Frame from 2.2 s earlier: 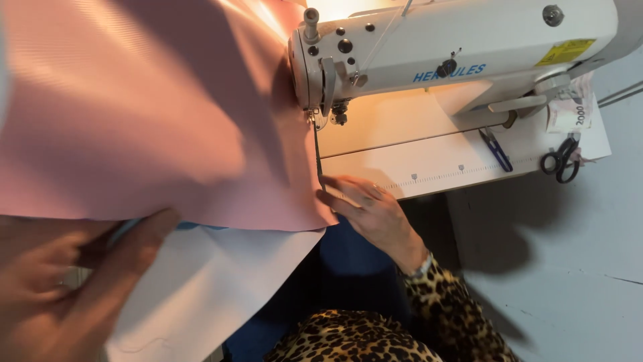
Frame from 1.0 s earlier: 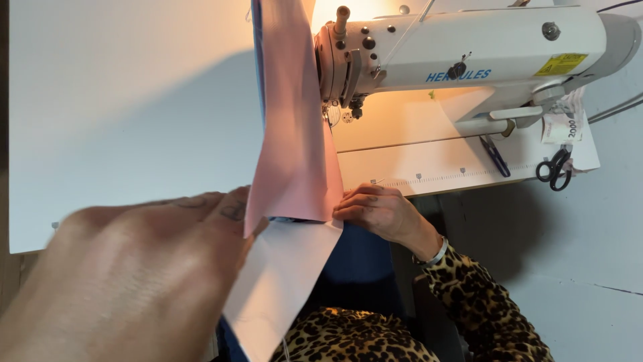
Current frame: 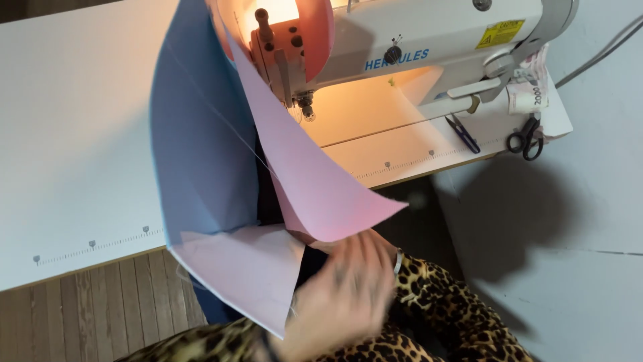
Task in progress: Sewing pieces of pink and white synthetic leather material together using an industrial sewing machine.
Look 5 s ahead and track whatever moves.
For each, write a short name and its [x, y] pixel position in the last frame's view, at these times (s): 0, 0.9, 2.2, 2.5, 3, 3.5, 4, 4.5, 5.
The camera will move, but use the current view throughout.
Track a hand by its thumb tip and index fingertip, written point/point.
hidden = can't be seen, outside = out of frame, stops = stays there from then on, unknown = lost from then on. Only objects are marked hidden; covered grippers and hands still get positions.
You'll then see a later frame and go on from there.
pink, blue and white synthetic leather panels: [256, 176] [249, 158] [200, 137] [219, 157] [254, 134] [244, 127] [260, 128] [253, 122] [275, 116]
left hand: [355, 269]/[345, 242] [298, 229]/[291, 225] [311, 187]/[299, 173] [312, 215]/[300, 196] [309, 209]/[298, 191] [307, 208]/[296, 190] [308, 217]/[304, 198] [306, 217]/[302, 203] [310, 215]/[305, 197]
right hand: [316, 218]/[303, 202] [322, 228]/[302, 212] [318, 197]/[318, 197] [315, 199]/[313, 195] [316, 198]/[317, 190] [330, 118]/[314, 106] [315, 120]/[300, 108] [345, 145]/[333, 134] [349, 155]/[338, 145]

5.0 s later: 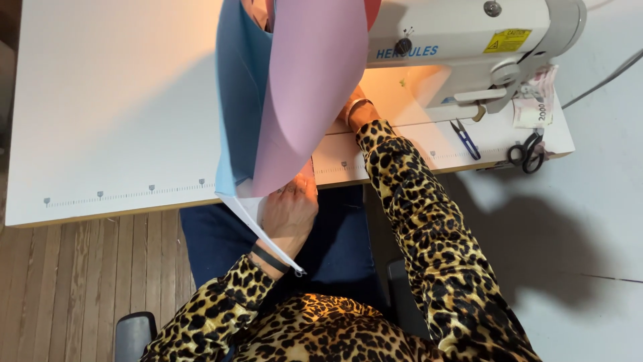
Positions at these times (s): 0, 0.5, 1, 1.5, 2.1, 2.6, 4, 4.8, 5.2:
pink, blue and white synthetic leather panels: [281, 101] [269, 99] [269, 98] [262, 90] [258, 77] [274, 74] [281, 55] [289, 60] [234, 47]
left hand: [305, 200]/[302, 182] [298, 203]/[296, 191] [300, 200]/[298, 193] [296, 200]/[296, 189] [288, 184]/[285, 176] [295, 158]/[288, 159] [290, 159]/[292, 139] [302, 149]/[299, 132] [267, 138]/[281, 127]
right hand: [350, 148]/[340, 137] [353, 151]/[344, 140] [354, 152]/[346, 141] [358, 152]/[351, 141] [356, 154]/[350, 144] [354, 153]/[349, 144] [354, 156]/[352, 151] [324, 148]/[326, 146] [157, 116]/[153, 57]

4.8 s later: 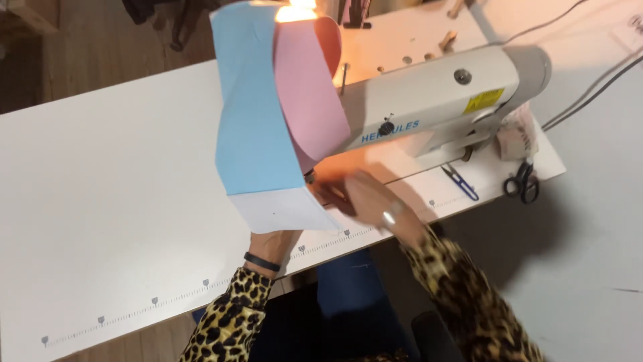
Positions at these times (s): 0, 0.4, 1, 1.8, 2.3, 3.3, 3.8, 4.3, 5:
pink, blue and white synthetic leather panels: [276, 116] [225, 123] [166, 161] [170, 178] [166, 170] [165, 174] [162, 174] [171, 180] [171, 180]
left hand: [302, 196]/[296, 181] [267, 192]/[279, 180] [288, 196]/[288, 172] [296, 197]/[290, 175] [301, 198]/[297, 185] [300, 203]/[298, 186] stops
right hand: [324, 199]/[325, 193] [166, 208]/[155, 155] [323, 200]/[319, 189] [306, 170]/[294, 162] [308, 173]/[305, 167] [308, 182]/[298, 172] stops

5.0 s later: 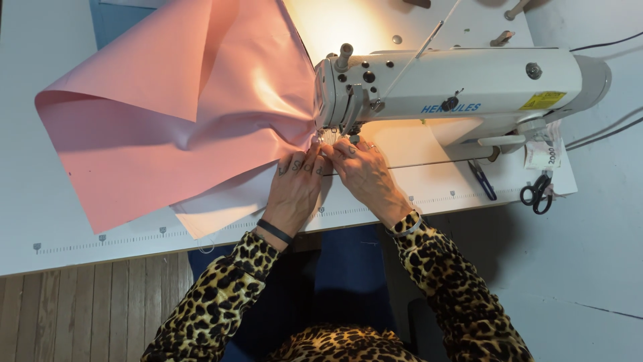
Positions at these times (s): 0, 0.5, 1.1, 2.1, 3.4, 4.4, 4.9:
pink, blue and white synthetic leather panels: [191, 121] [191, 116] [192, 110] [191, 107] [184, 99] [216, 125] [211, 132]
gray sewing machine handwheel: [595, 81] [595, 81] [595, 81] [595, 81] [587, 99] stops
left hand: [315, 178]/[317, 156] [314, 175]/[317, 153] [314, 173]/[317, 154] [314, 177]/[316, 158] [313, 179]/[318, 161] [324, 184]/[323, 166] [325, 187]/[322, 173]
right hand: [332, 158]/[324, 143] [332, 159]/[323, 142] [471, 157]/[500, 140] [471, 162]/[486, 144] outside/[594, 82] unknown

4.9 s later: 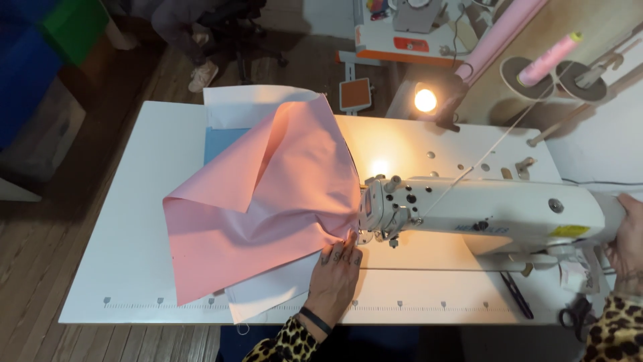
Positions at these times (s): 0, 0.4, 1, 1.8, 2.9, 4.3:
pink, blue and white synthetic leather panels: [263, 201] [268, 198] [266, 201] [271, 193] [266, 199] [135, 239]
gray sewing machine handwheel: [610, 216] [615, 218] [616, 228] [626, 223] [616, 219] [635, 231]
left hand: [354, 264]/[353, 250] [354, 262]/[354, 248] [355, 264]/[355, 250] [358, 263]/[357, 248] [358, 266]/[357, 251] [225, 305]/[234, 286]
right hand: [623, 200]/[589, 201] [630, 212]/[609, 195] [632, 212]/[601, 205] [634, 196]/[613, 197] [611, 184]/[599, 197] [613, 198]/[605, 212]

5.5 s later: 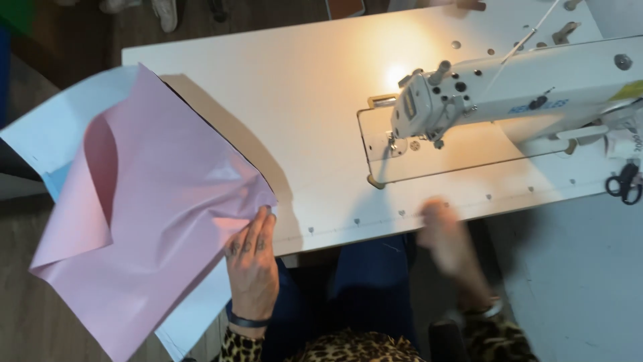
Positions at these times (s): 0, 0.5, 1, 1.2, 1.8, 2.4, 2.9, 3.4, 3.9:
pink, blue and white synthetic leather panels: [141, 211] [150, 198] [140, 200] [137, 199] [130, 208] [141, 261] [249, 262] [242, 298] [247, 295]
blue thread snips: hidden [287, 197] [283, 192] [286, 193] [419, 192] stops
left hand: [264, 241]/[269, 211] [270, 237]/[271, 206] [278, 234]/[272, 205] [278, 231]/[272, 203] [254, 214]/[249, 189] [264, 263]/[277, 222] [206, 169]/[214, 145] [212, 184]/[216, 162] [208, 197]/[207, 179]
right hand: [438, 203]/[425, 214] [295, 197]/[292, 217] [289, 192]/[286, 212] [294, 196]/[290, 215] [356, 207]/[363, 177] [299, 170]/[298, 160] [302, 171]/[303, 152] [276, 202]/[272, 171] [246, 189]/[250, 182]

